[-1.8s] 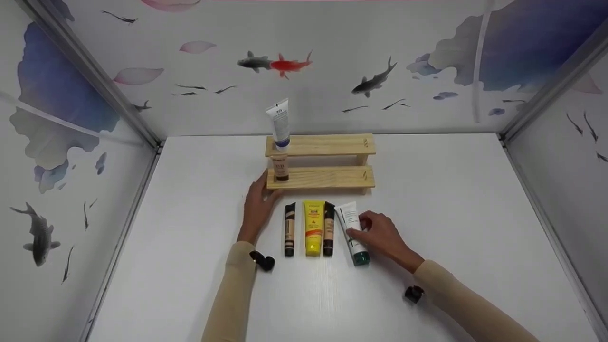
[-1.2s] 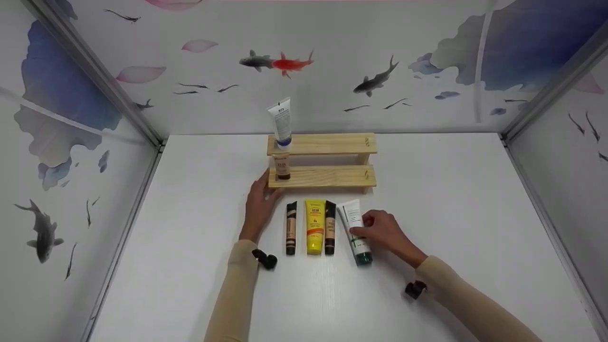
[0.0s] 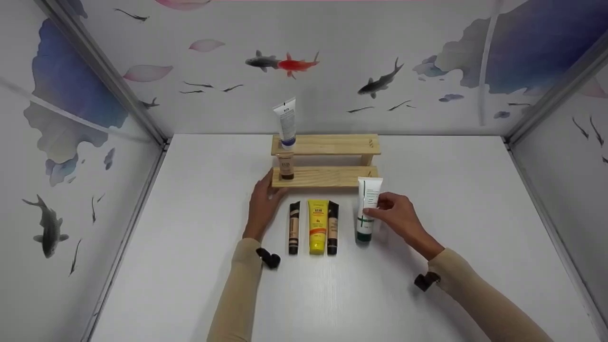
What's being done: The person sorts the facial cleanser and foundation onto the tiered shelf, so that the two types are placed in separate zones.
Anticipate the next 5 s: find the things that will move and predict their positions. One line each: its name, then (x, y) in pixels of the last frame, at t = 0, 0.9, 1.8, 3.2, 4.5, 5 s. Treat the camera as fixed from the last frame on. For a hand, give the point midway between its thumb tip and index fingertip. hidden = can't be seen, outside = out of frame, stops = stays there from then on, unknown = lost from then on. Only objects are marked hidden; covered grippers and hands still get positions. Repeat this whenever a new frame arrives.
white cleanser tube with dark green cap: (367, 209) (375, 185) (369, 172) (349, 146) (326, 125) (318, 123)
right hand: (371, 205) (380, 184) (374, 171) (354, 147) (331, 126) (323, 123)

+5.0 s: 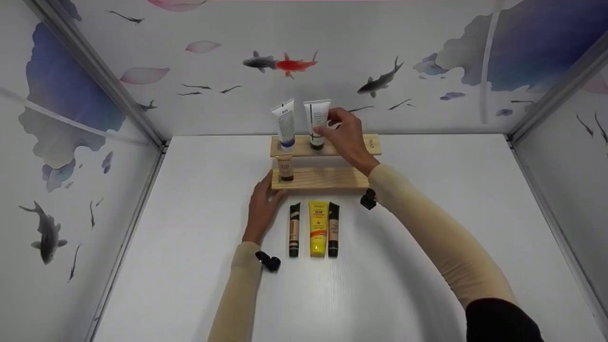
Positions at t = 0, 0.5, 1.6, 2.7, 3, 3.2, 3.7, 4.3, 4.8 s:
right hand: (322, 124) (323, 124) (335, 140) (345, 179) (344, 190) (344, 194) (343, 200) (339, 207) (337, 209)

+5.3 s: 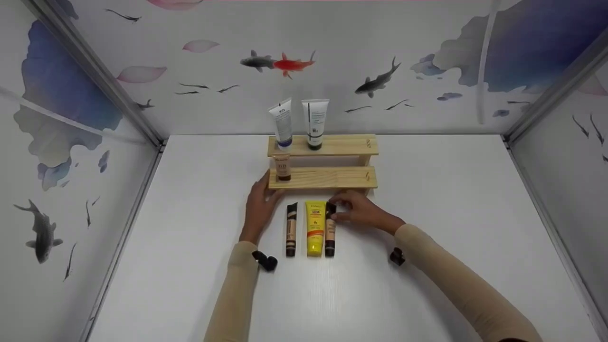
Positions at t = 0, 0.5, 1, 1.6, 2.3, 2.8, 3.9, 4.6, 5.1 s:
slim black and beige foundation tube: (331, 230) (332, 230) (336, 229) (348, 220) (351, 198) (346, 184) (331, 166) (320, 164) (314, 163)
right hand: (333, 211) (339, 212) (344, 212) (357, 204) (360, 186) (355, 171) (337, 154) (323, 154) (316, 154)

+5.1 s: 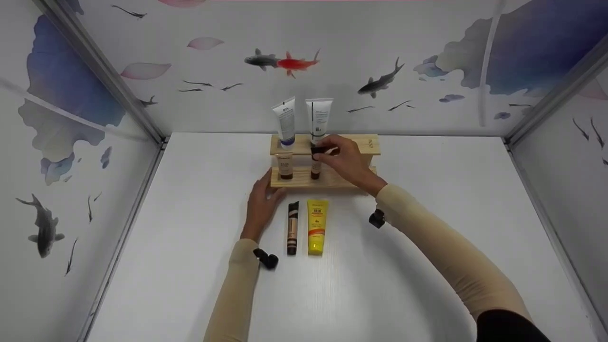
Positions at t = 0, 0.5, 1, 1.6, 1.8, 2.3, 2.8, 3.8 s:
right hand: (318, 153) (318, 153) (320, 158) (336, 172) (338, 178) (345, 193) (343, 207) (331, 205)

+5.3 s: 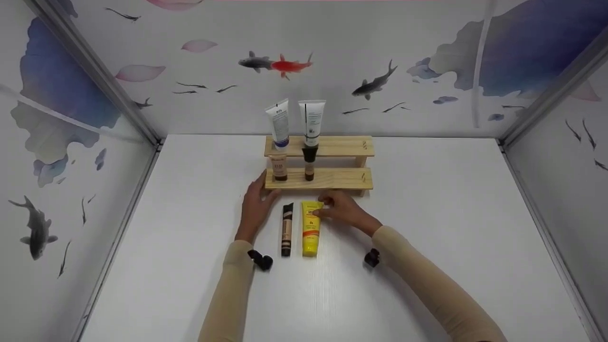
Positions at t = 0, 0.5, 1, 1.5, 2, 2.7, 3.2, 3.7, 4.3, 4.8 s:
yellow cleanser tube: (311, 228) (311, 231) (318, 235) (323, 232) (326, 218) (330, 211) (338, 206) (343, 196) (347, 179) (352, 159)
right hand: (319, 208) (322, 212) (324, 215) (330, 214) (332, 200) (337, 197) (345, 193) (350, 183) (354, 167) (360, 145)

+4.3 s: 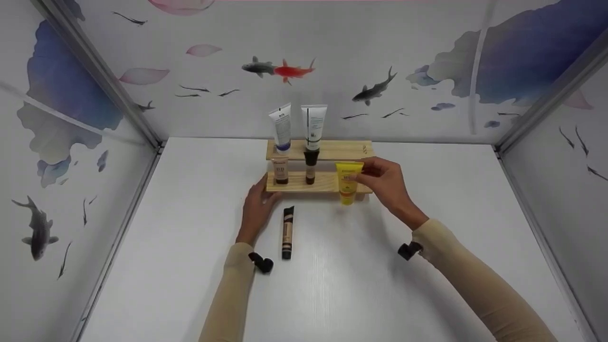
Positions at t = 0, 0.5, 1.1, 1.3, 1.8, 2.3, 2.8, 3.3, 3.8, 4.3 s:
yellow cleanser tube: (348, 182) (354, 163) (354, 141) (355, 136) (351, 132) (346, 131) stops
right hand: (355, 171) (361, 149) (366, 128) (365, 125) (362, 119) (354, 119) (354, 120) (362, 140) (359, 166) (353, 180)

